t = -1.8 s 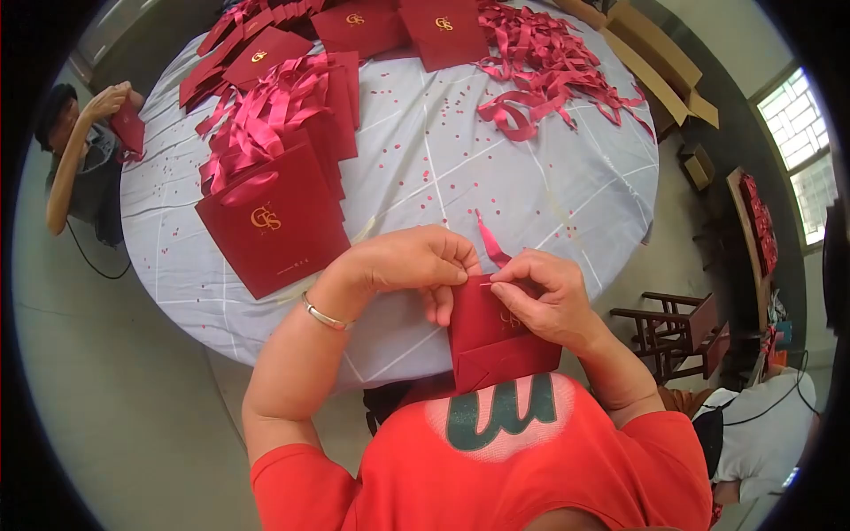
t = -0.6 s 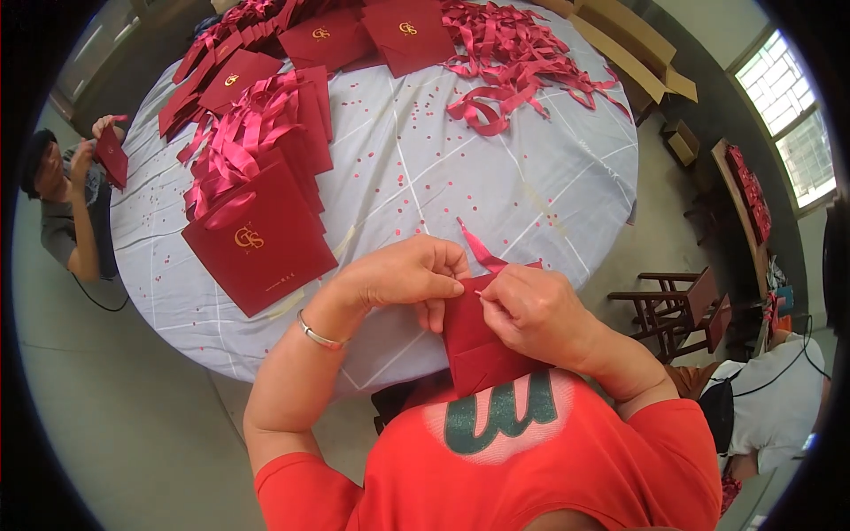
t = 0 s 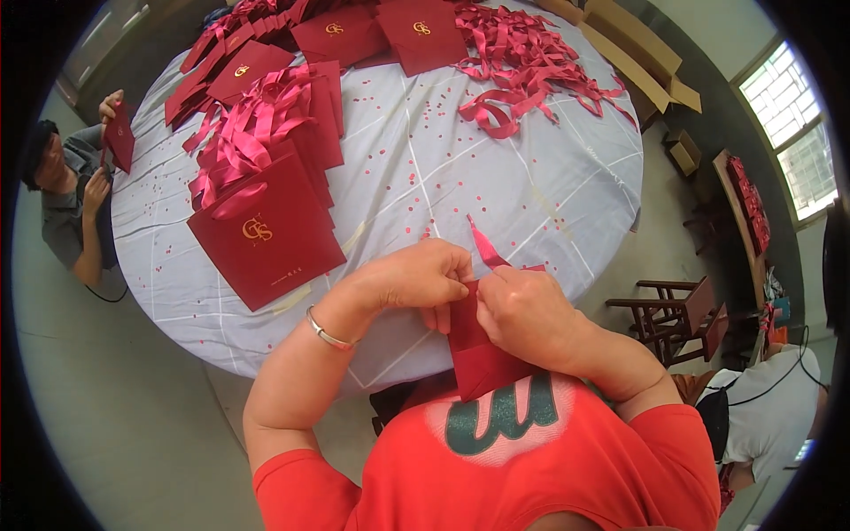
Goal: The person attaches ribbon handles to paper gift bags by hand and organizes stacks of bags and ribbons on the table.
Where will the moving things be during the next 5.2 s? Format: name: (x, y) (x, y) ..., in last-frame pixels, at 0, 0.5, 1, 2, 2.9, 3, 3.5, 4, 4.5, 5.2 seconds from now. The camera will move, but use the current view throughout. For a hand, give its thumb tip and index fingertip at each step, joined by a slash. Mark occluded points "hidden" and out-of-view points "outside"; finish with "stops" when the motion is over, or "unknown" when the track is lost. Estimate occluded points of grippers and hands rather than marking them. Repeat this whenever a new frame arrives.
red paper gift bag with gold logo: (486, 345) (505, 343) (522, 334) (521, 328) (524, 329) (523, 331) (516, 316) (516, 322) (518, 319) (526, 319)
pink satin ribbon handle: (487, 251) (503, 307) (543, 325) (525, 313) (497, 285) (514, 287) (506, 272) (501, 277) (503, 273) (514, 269)
left hand: (464, 291)/(465, 295) (466, 299)/(462, 299) (482, 316)/(468, 300) (478, 317)/(465, 304) (475, 310)/(464, 296) (476, 308)/(462, 296) (466, 289)/(461, 280) (467, 286)/(468, 276) (467, 288)/(465, 279) (486, 289)/(485, 271)
right hand: (484, 299)/(493, 298) (494, 282)/(494, 280) (484, 293)/(468, 287) (464, 238)/(457, 232) (470, 190)/(477, 173) (492, 178)/(502, 166) (544, 270)/(553, 259) (497, 234)/(510, 233) (500, 214)/(509, 216) (503, 206)/(508, 211)

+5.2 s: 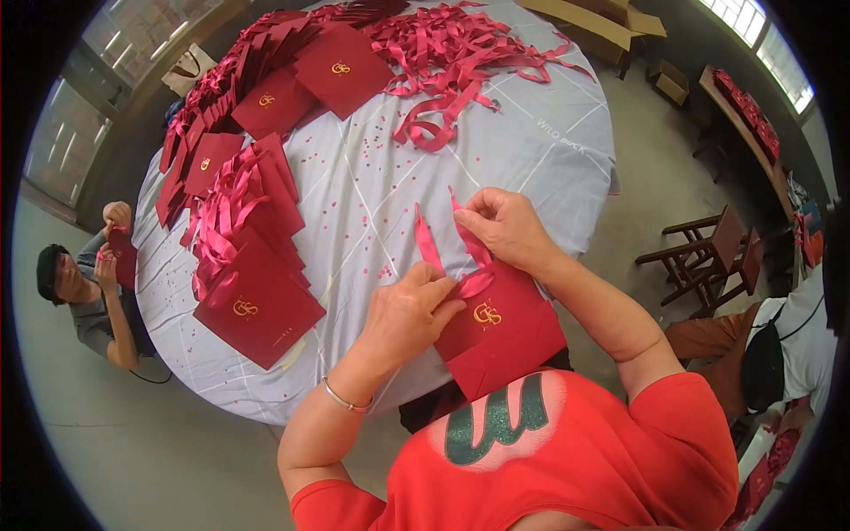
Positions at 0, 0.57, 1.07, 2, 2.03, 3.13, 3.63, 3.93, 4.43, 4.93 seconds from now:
red paper gift bag with gold logo: (497, 328) (497, 329) (524, 289) (448, 298) (448, 286) (437, 296) (437, 296) (450, 283) (454, 288) (457, 288)
pink satin ribbon handle: (475, 280) (475, 283) (458, 267) (399, 203) (398, 202) (376, 193) (376, 193) (395, 203) (413, 201) (416, 203)
pink satin ribbon handle: hidden hidden hidden hidden hidden (390, 215) (478, 205) (475, 198) (482, 207) (486, 203)
left hand: (458, 304)/(453, 288) (446, 306)/(449, 297) (435, 288)/(429, 271) (387, 254)/(384, 245) (389, 254)/(386, 246) (345, 220)/(363, 217) (402, 243)/(411, 239) (418, 269)/(406, 242) (422, 270)/(421, 250) (435, 243)/(435, 241)
right hand: (459, 217)/(467, 219) (533, 350)/(544, 349) (573, 271)/(575, 245) (444, 272)/(437, 247) (438, 234)/(432, 211) (489, 206)/(486, 196) (381, 240)/(370, 230) (482, 172)/(469, 159) (474, 290)/(468, 278) (476, 284)/(473, 273)

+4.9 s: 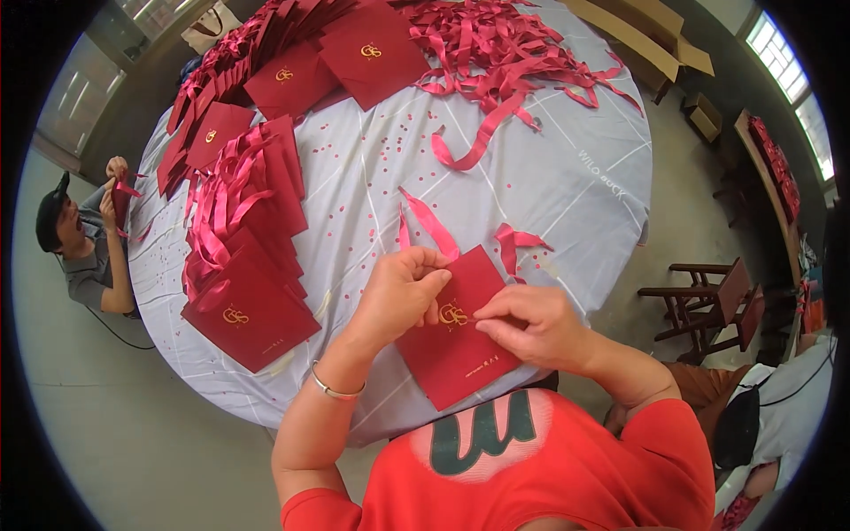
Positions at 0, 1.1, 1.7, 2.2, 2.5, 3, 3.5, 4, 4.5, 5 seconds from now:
red paper gift bag with gold logo: (462, 329) (462, 342) (458, 353) (459, 353) (464, 354) (471, 362) (471, 365) stops
pink satin ribbon handle: (433, 227) (437, 232) (434, 233) (431, 232) (436, 236) (441, 239) (453, 239) (461, 251) stops
pink satin ribbon handle: (510, 243) (491, 233) (489, 234) (483, 231) (499, 298) (508, 307) (499, 317) (502, 272) (499, 275) (516, 291)
left hand: (446, 272)/(446, 267) (454, 280)/(456, 277) (454, 281)/(458, 282) (451, 278)/(458, 279) (459, 286)/(463, 279) (462, 297)/(463, 289) (471, 304)/(471, 297) (477, 309)/(478, 300) (478, 307)/(480, 300) (477, 295)/(472, 299)
right hand: (483, 328)/(482, 317) (480, 290)/(479, 283) (471, 297)/(475, 288) (461, 287)/(473, 279) (466, 264)/(483, 272) (463, 292)/(490, 282) (470, 289)/(489, 284) (451, 195)/(470, 193) (493, 244)/(500, 256) (541, 272)/(544, 258)

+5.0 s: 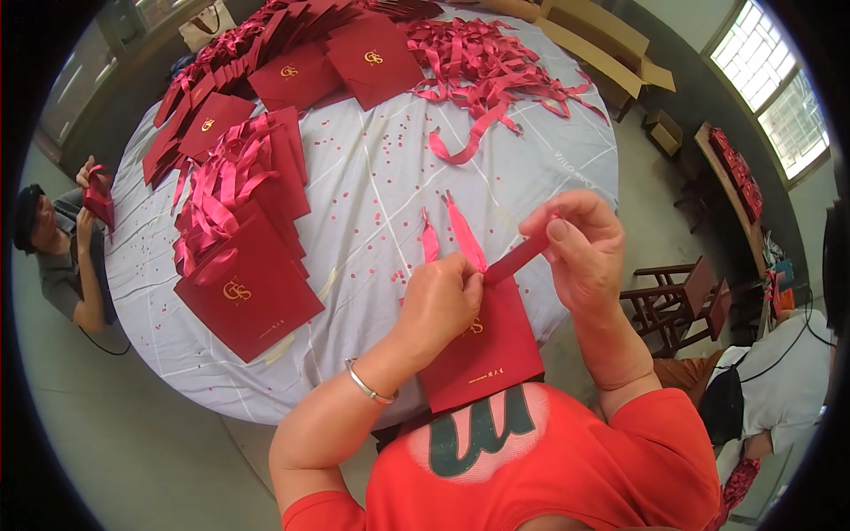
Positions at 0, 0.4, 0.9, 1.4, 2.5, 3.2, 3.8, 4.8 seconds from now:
pink satin ribbon handle: (464, 234) (463, 238) (447, 242) (451, 239) (451, 241) (449, 237) hidden (466, 213)
pink satin ribbon handle: (518, 258) (475, 273) (488, 279) (502, 266) (500, 271) (506, 264) (477, 300) (487, 313)
left hand: (475, 274)/(469, 279) (463, 280)/(477, 276) (422, 308)/(432, 304) (426, 296)/(437, 299) (431, 293)/(439, 297) (429, 296)/(443, 298) (436, 307)/(422, 283) (420, 330)/(403, 320)
right hand: (549, 224)/(551, 212) (476, 320)/(481, 311) (482, 317)/(484, 308) (474, 311)/(474, 300) (461, 314)/(463, 317) (455, 307)/(451, 303) (446, 280)/(435, 277) (427, 322)/(404, 313)

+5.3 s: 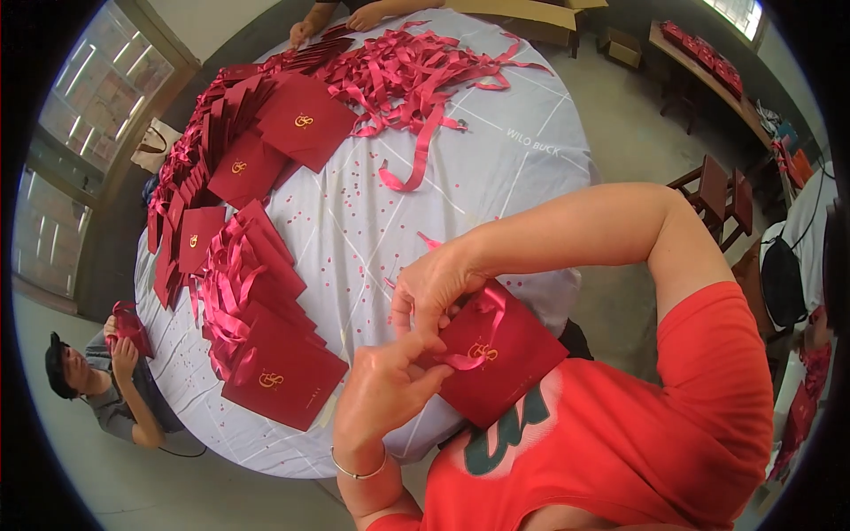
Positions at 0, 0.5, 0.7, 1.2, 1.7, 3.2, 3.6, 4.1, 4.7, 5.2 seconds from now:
red paper gift bag with gold logo: (495, 356) (493, 352) (492, 350) (495, 352) (492, 347) (474, 337) (456, 345) (276, 393) (290, 403) (290, 403)
pink satin ribbon handle: (430, 242) (428, 240) (426, 238) (429, 241) hidden (415, 254) (415, 251) hidden hidden hidden
pink satin ribbon handle: (489, 327) (450, 319) (444, 319) (453, 323) (452, 325) (429, 316) (410, 316) (246, 379) (254, 396) (254, 396)
left hand: (442, 368)/(431, 356) (424, 356)/(416, 343) (419, 347)/(410, 342) (423, 347)/(415, 344) (422, 354)/(412, 351) (429, 353)/(410, 346) (399, 318)/(379, 314) (360, 336)/(355, 343) (398, 301)/(396, 302) (408, 298)/(402, 298)
right hand: (432, 351)/(409, 344) (419, 350)/(410, 337) (417, 345)/(406, 330) (425, 349)/(414, 345) (413, 326)/(409, 319) (445, 249)/(458, 240) (462, 281)/(462, 273) (287, 329)/(286, 321) (349, 181)/(355, 169) (302, 166)/(306, 142)

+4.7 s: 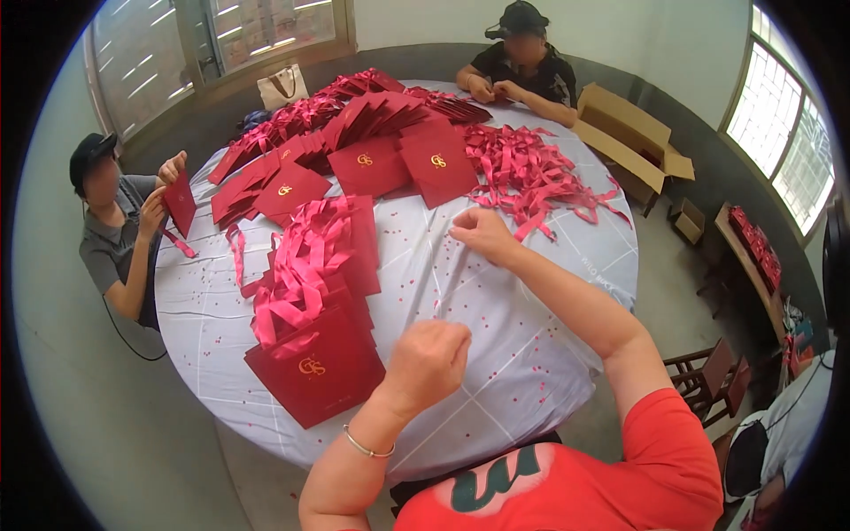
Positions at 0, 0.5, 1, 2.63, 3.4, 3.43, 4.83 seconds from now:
red paper gift bag with gold logo: (440, 166) (441, 171) (465, 327) (468, 404) (483, 408) stops
pink satin ribbon handle: (506, 252) (506, 252) (506, 252) (480, 253) (501, 300) stops
left hand: (461, 342)/(462, 341) (464, 345)/(460, 342) (407, 295)/(398, 280) (463, 364)/(452, 365) (475, 365)/(487, 366) (474, 365)/(487, 365) (468, 368)/(478, 368)
right hand: (450, 232)/(455, 224) (416, 197)/(430, 180) (467, 374)/(478, 339) (482, 250)/(485, 250) (507, 350)/(503, 351) (508, 350)/(503, 349) (500, 369)/(502, 363)

